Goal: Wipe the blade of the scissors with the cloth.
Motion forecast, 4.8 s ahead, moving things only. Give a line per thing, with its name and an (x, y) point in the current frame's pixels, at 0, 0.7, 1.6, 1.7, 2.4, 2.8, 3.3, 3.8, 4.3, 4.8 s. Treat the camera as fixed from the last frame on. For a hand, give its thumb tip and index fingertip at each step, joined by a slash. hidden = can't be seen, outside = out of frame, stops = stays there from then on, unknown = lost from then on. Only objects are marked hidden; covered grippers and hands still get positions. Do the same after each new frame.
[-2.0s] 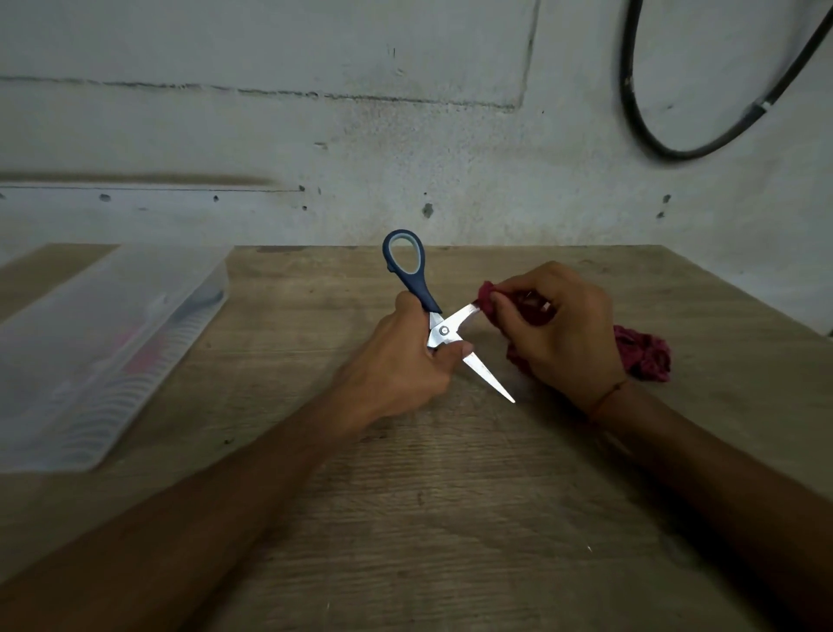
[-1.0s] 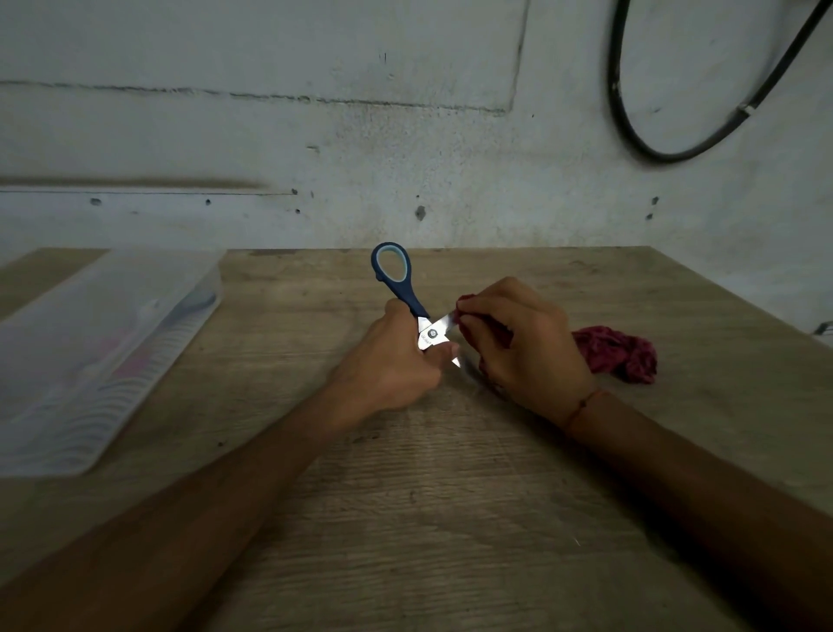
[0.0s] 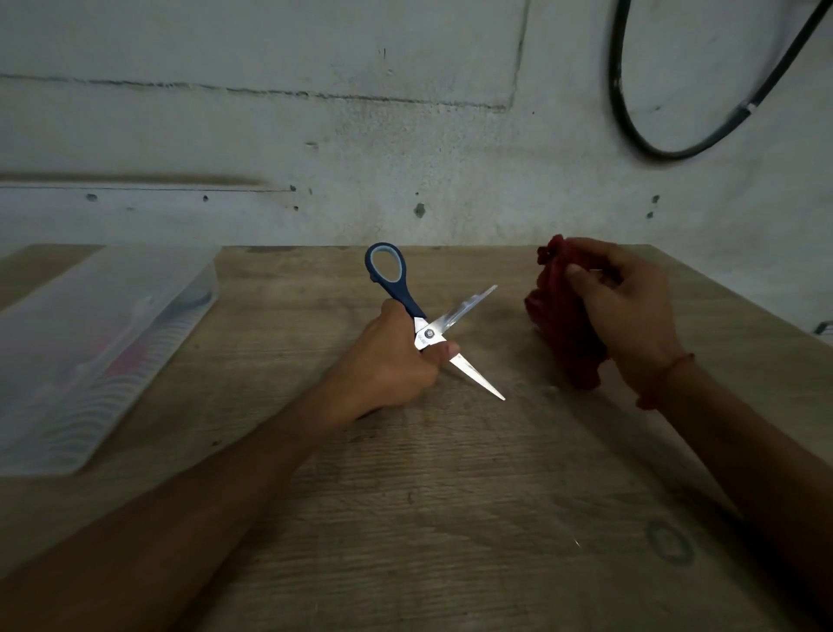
dark red cloth: (564, 313) (555, 345) (521, 323) (495, 355) (584, 345) (573, 346) (492, 328) (499, 333) (559, 333) (495, 330)
left hand: (452, 339)/(424, 332) (455, 340)/(427, 328) (456, 338)/(428, 337) (452, 343)/(422, 354) (454, 342)/(429, 344) (448, 343)/(426, 351) (453, 339)/(425, 325) (451, 340)/(423, 329) (452, 342)/(426, 321) (452, 342)/(426, 333)
right hand: (573, 262)/(569, 235) (542, 261)/(547, 264) (532, 293)/(519, 286) (509, 328)/(489, 334) (461, 311)/(458, 308) (445, 326)/(440, 312) (474, 353)/(470, 298) (476, 342)/(469, 286) (461, 361)/(436, 310) (491, 325)/(463, 272)

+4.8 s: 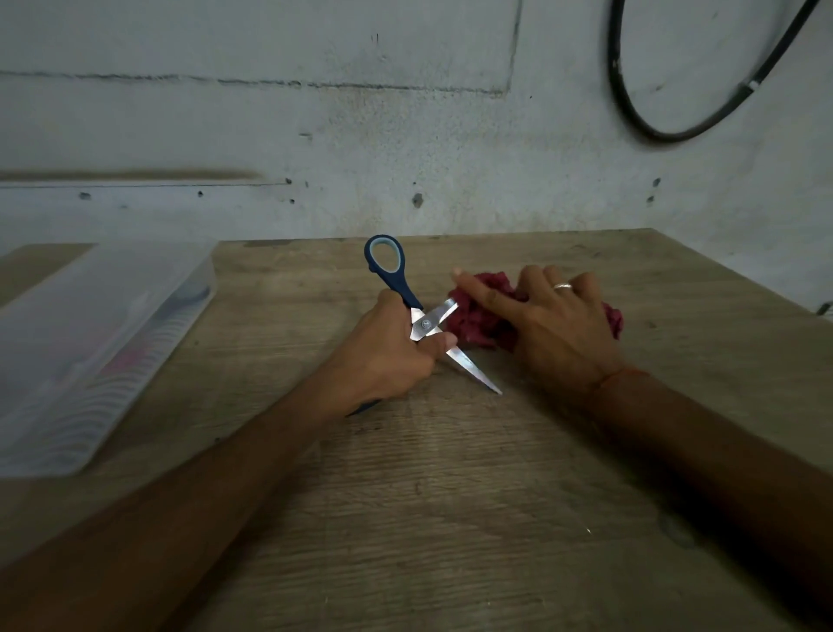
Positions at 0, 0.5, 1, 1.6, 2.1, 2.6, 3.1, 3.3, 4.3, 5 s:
blue-handled scissors: (424, 324) (424, 325) (423, 324) (411, 320) (417, 321) (448, 323) (456, 318) stops
dark red cloth: (498, 318) (502, 316) (504, 313) (494, 313) (570, 309) (496, 311) (496, 312) (499, 310) (499, 306) (519, 304)
left hand: (454, 331)/(428, 323) (453, 328)/(427, 316) (454, 328)/(426, 317) (440, 322)/(413, 317) (448, 324)/(415, 313) (475, 321)/(448, 307) (472, 308)/(455, 311) (476, 308)/(458, 314) (479, 307)/(465, 319) (476, 312)/(461, 322)
right hand: (494, 313)/(464, 260) (520, 324)/(469, 253) (477, 309)/(482, 298) (468, 302)/(456, 293) (439, 306)/(464, 305) (486, 292)/(469, 313) (517, 268)/(498, 288) (523, 260)/(494, 285) (528, 244)/(504, 286) (554, 258)/(545, 272)

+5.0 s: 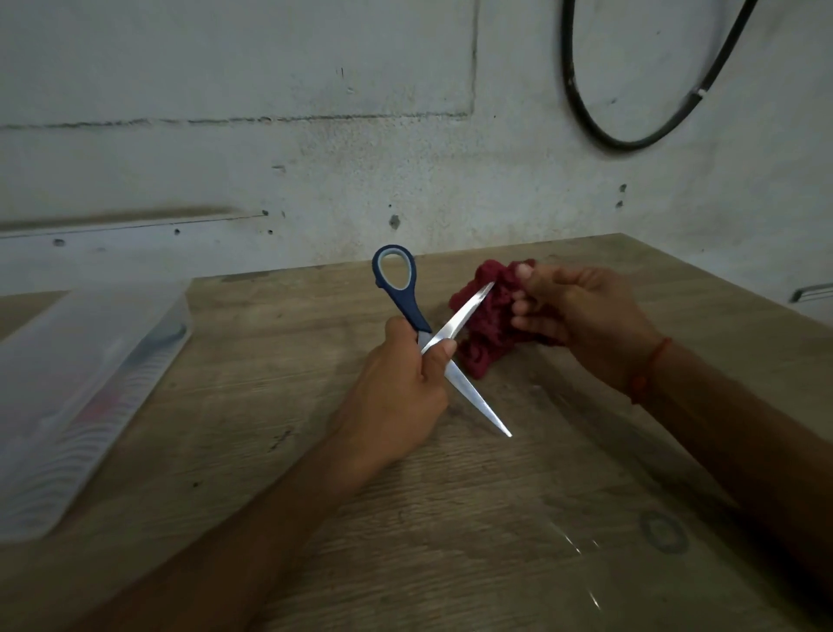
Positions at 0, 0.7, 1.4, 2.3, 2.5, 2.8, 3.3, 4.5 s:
blue-handled scissors: (431, 344) (436, 335) (422, 329) (431, 333) (433, 335) (428, 332) (426, 332) (425, 339)
dark red cloth: (492, 319) (533, 287) (486, 318) (498, 318) (503, 323) (492, 321) (492, 328) (486, 347)
left hand: (448, 332)/(435, 343) (456, 331)/(442, 331) (439, 330)/(428, 331) (454, 328)/(440, 334) (455, 331)/(441, 338) (449, 328)/(436, 335) (446, 331)/(431, 334) (438, 339)/(440, 368)
right hand: (521, 272)/(514, 287) (589, 236)/(569, 237) (496, 290)/(478, 253) (499, 269)/(484, 288) (501, 267)/(492, 291) (497, 261)/(487, 293) (494, 267)/(478, 293) (480, 302)/(473, 327)

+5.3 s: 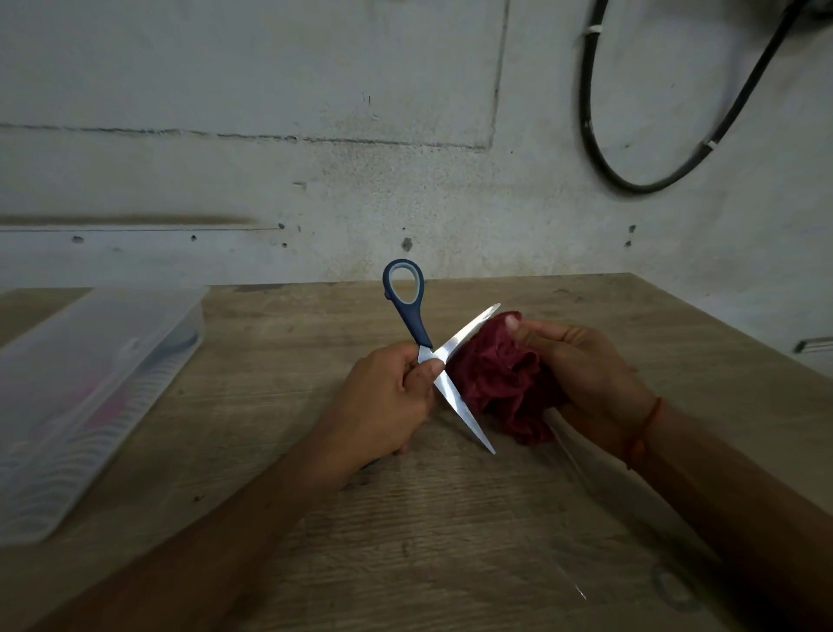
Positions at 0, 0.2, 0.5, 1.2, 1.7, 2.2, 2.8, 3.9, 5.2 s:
blue-handled scissors: (432, 357) (436, 360) (434, 358) (381, 335) (409, 341) (417, 356) (415, 370) (419, 338) (411, 333)
dark red cloth: (504, 378) (506, 371) (486, 404) (480, 411) (468, 405) (467, 411) (480, 401) (460, 400) (457, 414)
left hand: (441, 359)/(441, 384) (447, 360)/(441, 386) (447, 357)/(449, 383) (387, 329)/(394, 355) (417, 339)/(417, 362) (423, 354)/(415, 383) (410, 390)/(429, 381) (429, 331)/(439, 359) (426, 324)/(421, 364)
right hand: (508, 324)/(487, 332) (508, 314)/(487, 319) (456, 360)/(451, 370) (441, 412)/(446, 418) (434, 371)/(419, 368) (442, 396)/(434, 396) (459, 389)/(440, 387) (429, 344)/(435, 395) (441, 356)/(454, 396)

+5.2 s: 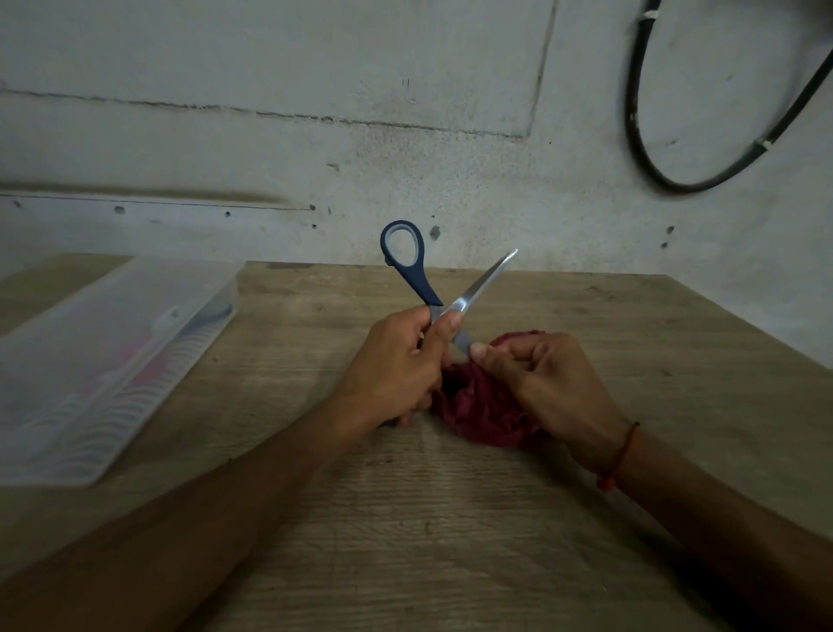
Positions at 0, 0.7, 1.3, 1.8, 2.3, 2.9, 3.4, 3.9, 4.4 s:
blue-handled scissors: (444, 318) (434, 317) (462, 331) (455, 329) (453, 332) (452, 332) (445, 325) (444, 322) (424, 314)
left hand: (460, 310)/(452, 349) (446, 307)/(443, 343) (475, 328)/(472, 364) (464, 328)/(451, 359) (464, 329)/(448, 363) (465, 329)/(451, 363) (461, 320)/(458, 354) (458, 319)/(447, 354) (439, 308)/(429, 346)
right hand: (473, 342)/(483, 384) (489, 385)/(501, 399) (479, 372)/(476, 388) (472, 382)/(468, 385) (477, 389)/(466, 384) (469, 388)/(465, 384) (468, 387)/(458, 377) (459, 372)/(454, 372) (455, 376)/(453, 379)

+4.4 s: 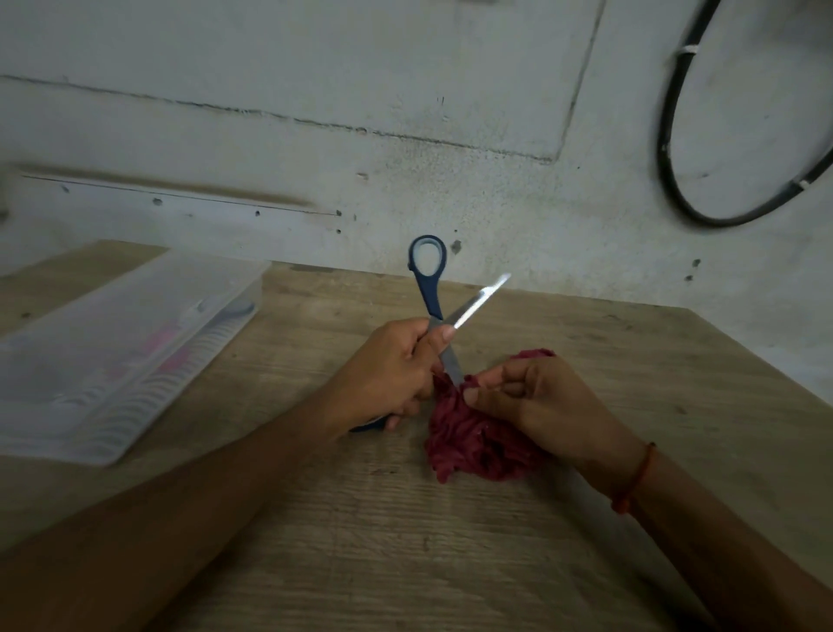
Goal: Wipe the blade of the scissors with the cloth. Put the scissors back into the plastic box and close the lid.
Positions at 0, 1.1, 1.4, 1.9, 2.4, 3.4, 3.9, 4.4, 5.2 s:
blue-handled scissors: (440, 330) (433, 313) (421, 297) (458, 334) (459, 336) (384, 253) (379, 268) (371, 254) (347, 314)
dark red cloth: (482, 427) (547, 408) (642, 367) (518, 401) (585, 383) (552, 375) (577, 374) stops
clear plastic box lid: (130, 345) (130, 345) (130, 345) (130, 345) (130, 345) (130, 345) (130, 345) (130, 345) (157, 332)
left hand: (455, 325)/(442, 361) (446, 309)/(438, 346) (433, 295)/(434, 330) (468, 330)/(469, 359) (461, 328)/(468, 354) (399, 261)/(402, 264) (380, 312)/(393, 275) (368, 224)/(392, 264) (192, 365)/(110, 290)
right hand: (465, 394)/(463, 396) (564, 360)/(544, 354) (668, 307)/(672, 288) (474, 367)/(475, 357) (487, 403)/(484, 401) (562, 354)/(585, 304) (400, 311)/(391, 321) (351, 267)/(337, 281) (323, 335)/(312, 350)

